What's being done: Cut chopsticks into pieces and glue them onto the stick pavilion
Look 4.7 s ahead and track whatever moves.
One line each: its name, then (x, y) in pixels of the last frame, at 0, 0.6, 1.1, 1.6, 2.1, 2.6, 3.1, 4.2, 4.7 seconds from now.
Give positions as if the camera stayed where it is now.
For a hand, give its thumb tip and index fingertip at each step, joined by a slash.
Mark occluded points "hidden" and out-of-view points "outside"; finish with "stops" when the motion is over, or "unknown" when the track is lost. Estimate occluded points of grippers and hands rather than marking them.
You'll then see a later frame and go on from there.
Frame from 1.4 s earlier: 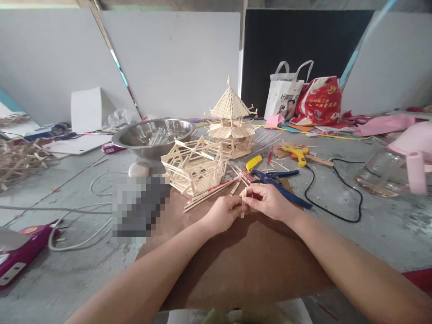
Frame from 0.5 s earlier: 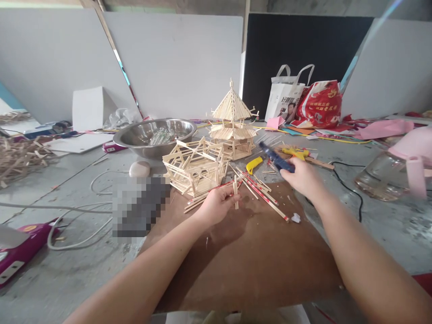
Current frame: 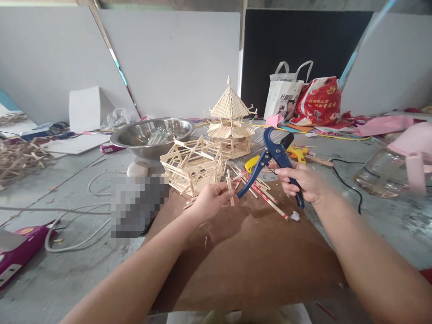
blue-handled cutter: (275, 155) (276, 155) (271, 167) (245, 185) (244, 187) (246, 187) (245, 187) (253, 195) (254, 195)
short chopstick piece: (228, 182) (231, 182) (233, 180) (232, 181) (234, 183) (236, 185) (236, 184) hidden hidden
left hand: (236, 193)/(239, 199) (237, 193)/(237, 203) (233, 194)/(233, 201) (222, 194)/(225, 195) (224, 197)/(226, 194) (226, 200)/(229, 199) (229, 196)/(229, 198) (232, 194)/(231, 200) (231, 192)/(231, 198)
right hand: (277, 173)/(271, 168) (275, 173)/(271, 171) (263, 184)/(260, 170) (254, 198)/(250, 177) (254, 201)/(249, 179) (258, 198)/(250, 182) (251, 195)/(252, 187) (239, 177)/(253, 198) (239, 176)/(252, 198)

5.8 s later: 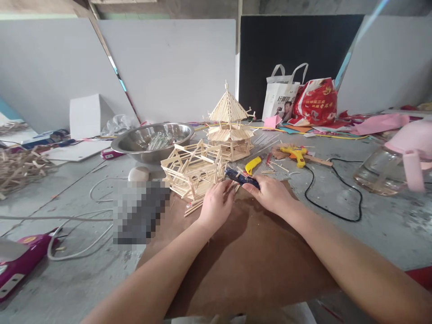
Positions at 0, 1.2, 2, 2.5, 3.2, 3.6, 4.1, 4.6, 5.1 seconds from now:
blue-handled cutter: (244, 179) (245, 188) (246, 189) (244, 186) (256, 203) (257, 203) (250, 192) (248, 187) (261, 170)
left hand: (231, 192)/(232, 184) (240, 190)/(236, 202) (237, 194)/(236, 202) (238, 188)/(239, 195) (234, 195)/(237, 202) (235, 195)/(238, 200) (236, 190)/(237, 198) stops
right hand: (245, 185)/(252, 183) (249, 197)/(245, 181) (250, 197)/(247, 187) (251, 196)/(251, 189) (239, 185)/(248, 202) (238, 184)/(251, 204) (246, 204)/(255, 208) (260, 203)/(252, 188) (259, 179)/(268, 166)

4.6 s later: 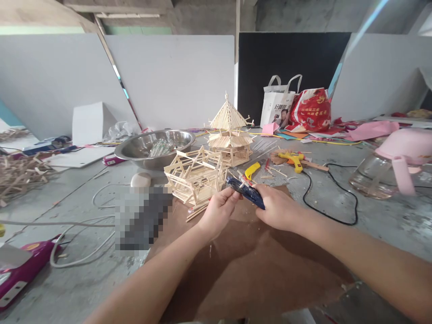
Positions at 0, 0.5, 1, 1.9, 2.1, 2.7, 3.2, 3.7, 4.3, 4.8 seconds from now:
blue-handled cutter: (248, 192) (261, 176) (270, 184) (270, 184) (270, 184) (270, 184) (262, 181) (271, 184) (270, 176) (257, 174)
short chopstick piece: hidden (237, 190) (236, 194) hidden hidden hidden (230, 202) (227, 189) stops
left hand: (241, 193)/(242, 201) (238, 193)/(239, 199) (236, 198)/(234, 205) (235, 205)/(231, 213) (232, 206)/(231, 211) (241, 209)/(239, 219) (237, 197)/(240, 194) (231, 189)/(230, 189) (234, 194)/(232, 195) (230, 194)/(230, 192)
right hand: (260, 207)/(253, 193) (259, 184)/(267, 171) (246, 192)/(240, 187) (243, 202)/(245, 205) (242, 202)/(244, 206) (250, 194)/(247, 198) (263, 185)/(260, 178) (276, 194)/(272, 175) (280, 186)/(283, 175) (264, 184)/(261, 170)

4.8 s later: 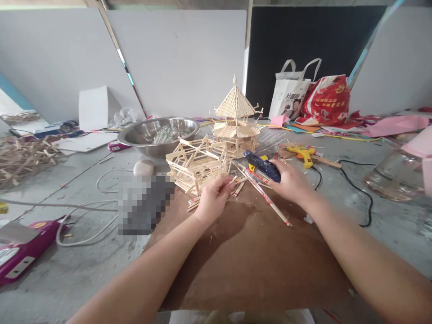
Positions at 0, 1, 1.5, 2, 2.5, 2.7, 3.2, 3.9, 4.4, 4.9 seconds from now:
blue-handled cutter: (264, 167) (250, 183) (251, 182) (250, 183) (251, 183) (250, 182) (259, 170) (274, 165) (281, 165) (275, 169)
short chopstick piece: (232, 182) (230, 180) (229, 181) hidden hidden hidden (233, 182) (233, 194) (232, 202) (236, 210)
left hand: (233, 186)/(233, 184) (232, 188)/(236, 189) (234, 188)/(238, 184) (234, 189)/(236, 187) (234, 188)/(237, 188) (234, 188)/(236, 191) (232, 185)/(232, 187) (229, 195)/(225, 199) (219, 204)/(220, 209) (222, 211)/(225, 216)
right hand: (269, 178)/(267, 162) (261, 193)/(254, 173) (261, 193)/(254, 174) (261, 193)/(253, 175) (260, 193)/(254, 178) (260, 193)/(255, 181) (261, 181)/(265, 172) (274, 174)/(281, 166) (278, 175)/(291, 165) (271, 178)/(285, 169)

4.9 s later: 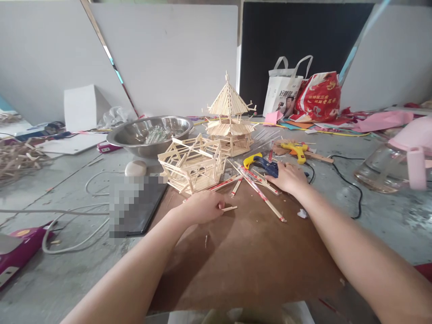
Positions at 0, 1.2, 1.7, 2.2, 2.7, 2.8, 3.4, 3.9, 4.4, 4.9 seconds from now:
short chopstick piece: hidden (226, 225) (226, 225) (226, 225) (226, 225) (232, 223) (234, 226) (228, 212) (242, 219) (242, 199)
long wooden chopstick: hidden (253, 180) (249, 176) (251, 163) (255, 144) (254, 150) (257, 185) (258, 188) (252, 203) (240, 177)
left hand: (217, 211)/(220, 215) (235, 208)/(229, 210) (226, 201)/(228, 194) (226, 197)/(227, 196) (236, 208)/(226, 210) (238, 220)/(228, 219) (225, 227)/(229, 230) (240, 205)/(237, 209) (252, 217)/(250, 219) (245, 202)/(244, 204)
right hand: (265, 175)/(279, 166) (256, 177)/(261, 177) (262, 183)/(263, 184) (270, 162)/(268, 166) (295, 147)/(290, 153) (294, 148)/(289, 154) (282, 153)/(279, 158) (279, 154)/(276, 160) (265, 164)/(264, 168) (257, 179)/(252, 177)

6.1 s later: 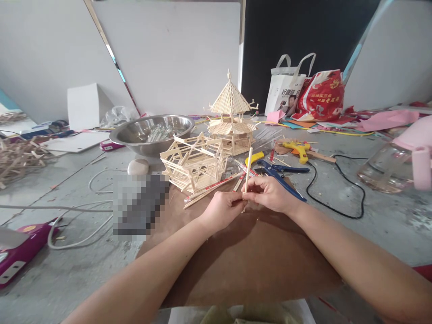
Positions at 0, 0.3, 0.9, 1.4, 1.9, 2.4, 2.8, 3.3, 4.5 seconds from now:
blue-handled cutter: (273, 173) (273, 173) (273, 173) (273, 173) (273, 173) (273, 173) (267, 171) (277, 165) (265, 146)
short chopstick piece: (244, 198) (245, 197) (236, 186) (215, 169) (210, 168) (219, 185) (226, 185) (227, 186) (238, 197)
long wooden chopstick: (247, 178) (249, 179) (234, 162) (207, 137) (200, 132) (223, 159) (228, 160) (219, 158) (239, 167)
left hand: (245, 203)/(249, 205) (246, 203)/(251, 206) (239, 193)/(238, 201) (221, 174)/(219, 182) (215, 171)/(215, 176) (223, 185)/(219, 195) (229, 187)/(225, 197) (234, 183)/(233, 189) (247, 200)/(248, 206)
right hand: (245, 198)/(243, 197) (246, 199)/(248, 199) (266, 177)/(272, 176) (240, 204)/(235, 201) (237, 203)/(238, 206) (235, 210)/(230, 196) (266, 176)/(266, 172) (284, 172)/(286, 170) (268, 186)/(268, 186)

